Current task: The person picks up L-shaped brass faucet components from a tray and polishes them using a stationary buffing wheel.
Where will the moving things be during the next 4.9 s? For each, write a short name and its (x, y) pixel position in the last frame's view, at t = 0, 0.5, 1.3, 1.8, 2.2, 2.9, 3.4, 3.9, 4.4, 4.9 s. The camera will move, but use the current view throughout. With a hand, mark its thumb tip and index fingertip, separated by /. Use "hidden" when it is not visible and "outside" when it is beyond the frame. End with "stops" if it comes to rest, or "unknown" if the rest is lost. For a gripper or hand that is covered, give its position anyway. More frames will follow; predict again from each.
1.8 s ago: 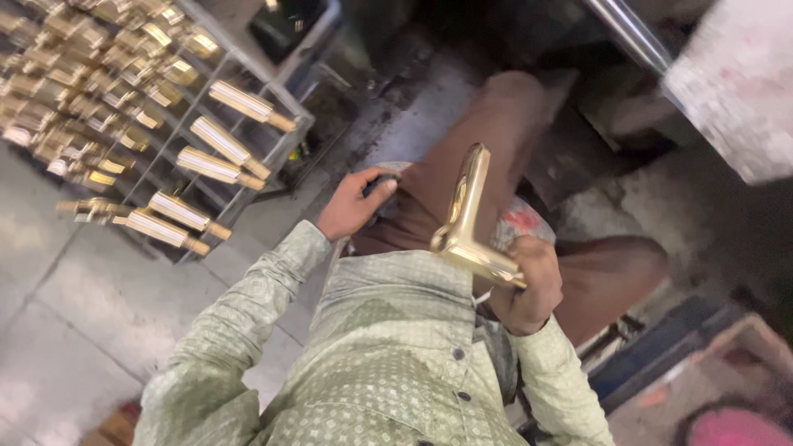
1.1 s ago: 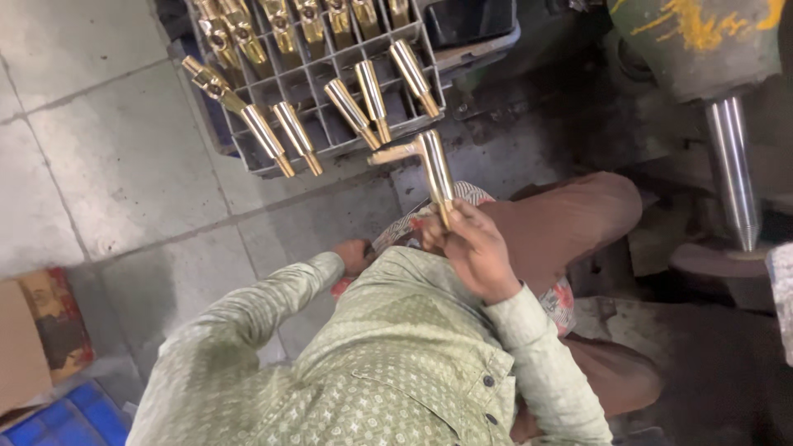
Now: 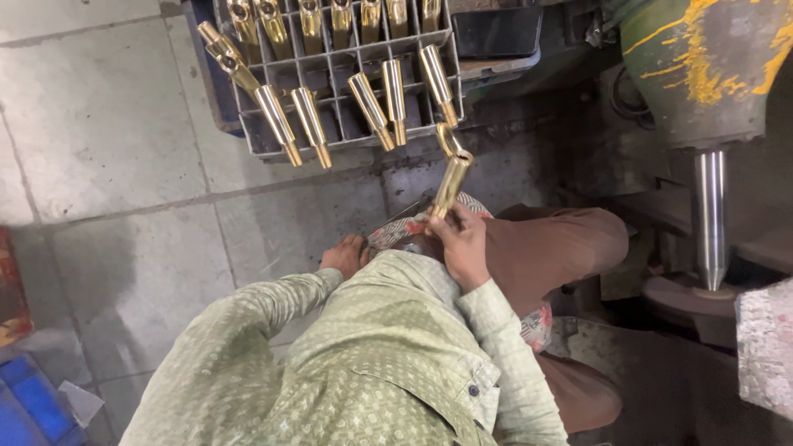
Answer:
L-shaped brass faucet body: (451, 180) (416, 126) (400, 93) (395, 115) stops
L-shaped brass faucet body: (394, 97) (394, 97) (394, 97) (394, 97) (394, 97) (394, 97) (394, 97) (394, 97) (394, 97) (403, 128)
left hand: (369, 251)/(364, 244) (364, 263)/(361, 255) (361, 250)/(357, 246) (362, 237)/(355, 233) (410, 211)/(406, 213) (447, 232)/(446, 221) (374, 192)/(392, 180) (351, 179)/(377, 169) (350, 184)/(371, 170) (372, 169)/(378, 156)
right hand: (431, 220)/(433, 206) (408, 167)/(407, 161) (397, 126)/(407, 114) (410, 179)/(425, 157) (455, 285)/(482, 260) outside outside (599, 380)/(606, 382) (591, 382)/(593, 382) (587, 387)/(589, 386)

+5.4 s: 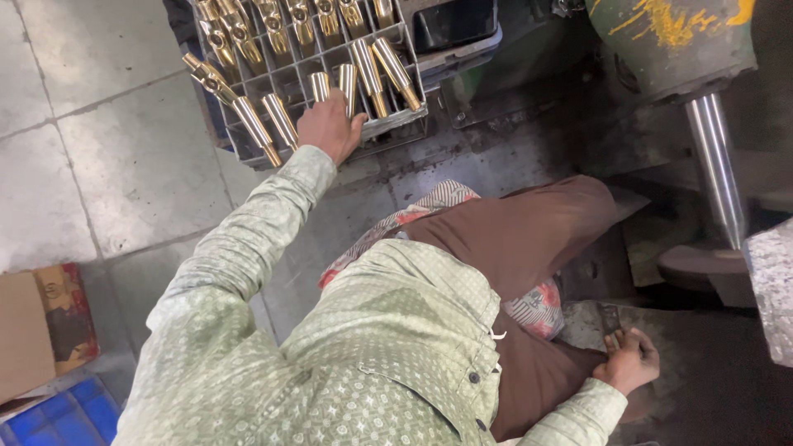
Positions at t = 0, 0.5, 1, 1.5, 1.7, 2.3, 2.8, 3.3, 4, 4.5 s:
L-shaped brass faucet body: (348, 88) (343, 105) (345, 126) (523, 259) (557, 306) (590, 343) (591, 353) (579, 366) (577, 364) (573, 363)
left hand: (364, 117)/(338, 109) (356, 100)/(330, 98) (355, 116)/(347, 127) (544, 243)/(543, 272) (580, 289)/(572, 319) (571, 326)/(591, 316) (582, 300)/(602, 298) (587, 304)/(604, 302) (588, 303)/(611, 302) (587, 307)/(603, 301)
right hand: (633, 331)/(635, 329) (627, 333)/(630, 331) (629, 338)/(634, 338) (613, 340)/(625, 318) (658, 385)/(666, 344) (667, 400)/(667, 401) (612, 380)/(679, 400) (612, 377)/(662, 388) (620, 378)/(659, 387) (599, 369)/(647, 383)

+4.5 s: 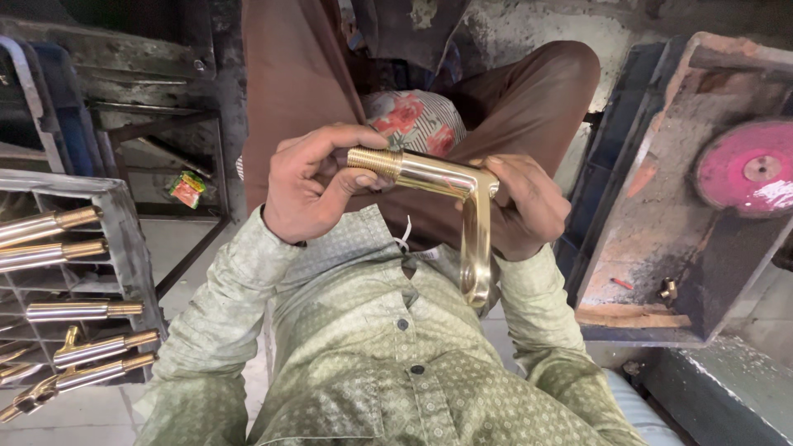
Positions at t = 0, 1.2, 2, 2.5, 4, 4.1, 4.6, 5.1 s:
L-shaped brass faucet body: (449, 178) (447, 191) (445, 182) (440, 195) (432, 226) (430, 226) stops
left hand: (373, 169)/(379, 142) (380, 173)/(387, 157) (376, 165)/(387, 159) (387, 187)/(409, 188) (420, 152)/(444, 102) (417, 152)/(443, 101) (404, 148)/(435, 104) (402, 153)/(434, 104)
right hand: (451, 191)/(490, 157) (471, 223)/(484, 194) (482, 182)/(480, 197) (409, 241)/(456, 217) (402, 253)/(463, 243) (402, 250)/(459, 243) (408, 242)/(455, 244) (408, 251)/(449, 245)

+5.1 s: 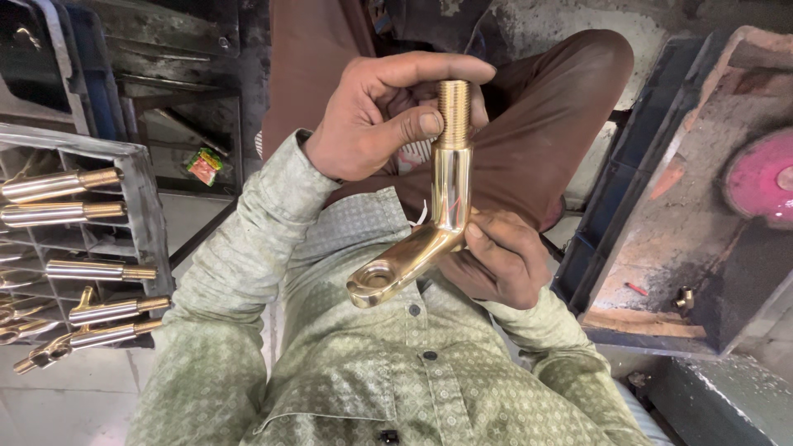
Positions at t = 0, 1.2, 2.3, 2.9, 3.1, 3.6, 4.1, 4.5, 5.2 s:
L-shaped brass faucet body: (451, 204) (449, 205) (444, 202) (445, 201) (445, 201) (464, 174) (484, 14) outside outside
left hand: (437, 127)/(472, 78) (439, 122)/(468, 79) (431, 121)/(464, 75) (433, 123)/(464, 76) (431, 122)/(462, 74) (426, 102)/(443, 55) (427, 12)/outside outside outside
right hand: (429, 233)/(473, 228) (429, 220)/(477, 222) (426, 228)/(465, 225) (428, 228)/(465, 226) (428, 229)/(464, 225) (475, 197)/(499, 186) (524, 39)/outside (515, 15)/outside outside

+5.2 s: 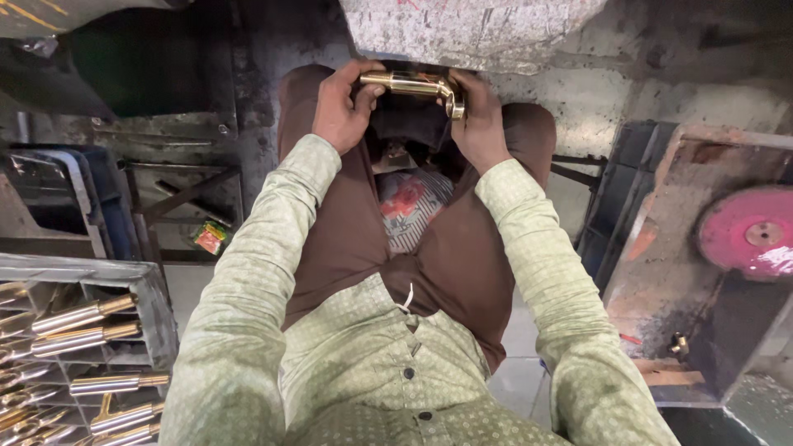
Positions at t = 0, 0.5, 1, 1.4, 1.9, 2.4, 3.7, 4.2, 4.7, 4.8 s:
L-shaped brass faucet body: (419, 84) (423, 80) (420, 79) (420, 78) (421, 78) (420, 80) (462, 243) (443, 118) (431, 82) (433, 82)
left hand: (376, 87)/(381, 68) (378, 83)/(382, 68) (381, 77)/(373, 82) (383, 73)/(374, 82) (385, 69)/(372, 87) (388, 70)/(385, 86) (403, 247)/(412, 223) (398, 123)/(403, 107) (393, 81)/(397, 66) (394, 80)/(397, 67)
right hand: (457, 100)/(457, 73) (445, 98)/(458, 81) (442, 91)/(453, 86) (443, 89)/(446, 85) (441, 82)/(445, 93) (446, 76)/(445, 94) (497, 247)/(503, 228) (477, 113)/(461, 108) (460, 80)/(455, 78) (458, 85)/(452, 79)

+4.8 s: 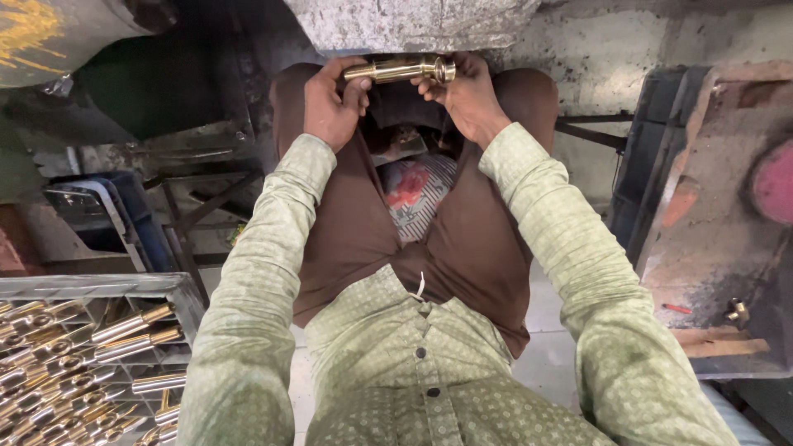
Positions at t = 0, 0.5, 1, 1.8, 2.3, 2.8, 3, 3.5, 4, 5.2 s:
L-shaped brass faucet body: (406, 71) (398, 71) (403, 72) (404, 73) (430, 207) (425, 143) (410, 91) (407, 71) stops
left hand: (364, 78)/(366, 63) (362, 71)/(360, 86) (359, 66)/(358, 87) (360, 57)/(363, 82) (373, 213)/(378, 191) (367, 154)/(374, 134) (367, 98)/(372, 82) (366, 78)/(369, 66) (366, 72)/(368, 87) (356, 58)/(365, 82)
right hand: (434, 68)/(428, 63) (433, 60)/(427, 71) (434, 53)/(432, 73) (435, 42)/(437, 86) (465, 207)/(458, 184) (458, 145)/(451, 126) (444, 88)/(428, 78) (442, 64)/(427, 66) (439, 70)/(429, 74) (440, 50)/(442, 69)

